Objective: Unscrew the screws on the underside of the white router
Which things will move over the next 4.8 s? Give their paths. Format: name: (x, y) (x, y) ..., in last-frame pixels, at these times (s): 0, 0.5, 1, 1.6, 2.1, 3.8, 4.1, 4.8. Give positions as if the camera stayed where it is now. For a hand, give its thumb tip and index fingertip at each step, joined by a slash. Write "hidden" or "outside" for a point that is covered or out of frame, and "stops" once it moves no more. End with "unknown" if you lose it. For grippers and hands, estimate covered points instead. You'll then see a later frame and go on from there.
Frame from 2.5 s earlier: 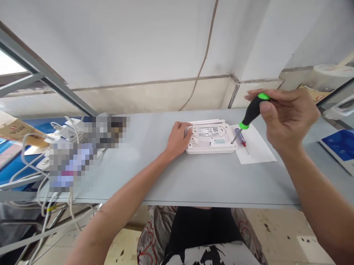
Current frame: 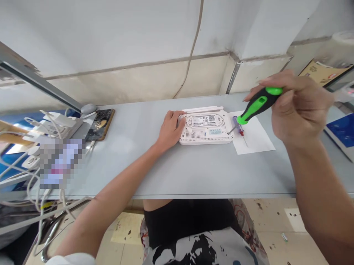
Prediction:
green and black screwdriver: (253, 105) (254, 106) (248, 108) (254, 117) (249, 115) (253, 114) (259, 115) (258, 115)
left hand: (184, 118)/(186, 115) (183, 118)/(186, 116) (183, 119)/(186, 116) (184, 120)/(187, 117) (184, 121)/(187, 117) (183, 120)/(186, 119) (184, 120)/(188, 117) (192, 127)/(198, 120)

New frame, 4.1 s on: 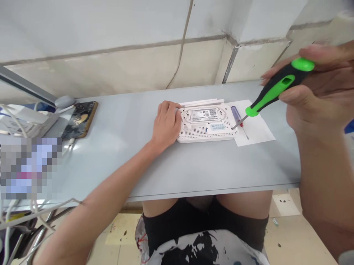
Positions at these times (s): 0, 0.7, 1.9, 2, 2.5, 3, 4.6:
green and black screwdriver: (269, 95) (268, 95) (242, 92) (242, 94) (238, 94) hidden (162, 74)
left hand: (177, 112)/(182, 109) (186, 119)/(192, 112) (172, 116)/(181, 111) (172, 117)/(181, 112) (172, 117)/(180, 111) (173, 116)/(174, 108) (174, 112)/(174, 110)
right hand: (274, 103)/(311, 58) (259, 112)/(310, 58) (226, 92)/(248, 76) (227, 78)/(256, 82) (227, 103)/(240, 81) unknown

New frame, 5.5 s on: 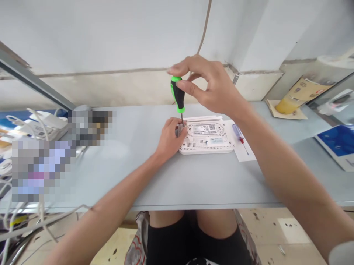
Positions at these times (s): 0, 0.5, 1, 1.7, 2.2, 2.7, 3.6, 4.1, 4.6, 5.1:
right hand: (175, 86)/(178, 88) (177, 90)/(190, 86) (178, 89)/(193, 86) (175, 85)/(189, 88) (175, 91)/(185, 85) (179, 95)/(186, 89) (172, 96)/(164, 81) unknown

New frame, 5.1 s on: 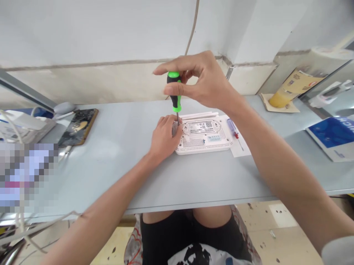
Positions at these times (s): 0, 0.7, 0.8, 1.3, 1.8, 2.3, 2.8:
green and black screwdriver: (176, 102) (173, 102) (175, 102) (173, 104) (220, 112) (248, 117) (244, 133)
right hand: (159, 87)/(153, 78) (162, 83)/(142, 75) (166, 83)/(142, 72) (166, 91)/(146, 76) unknown

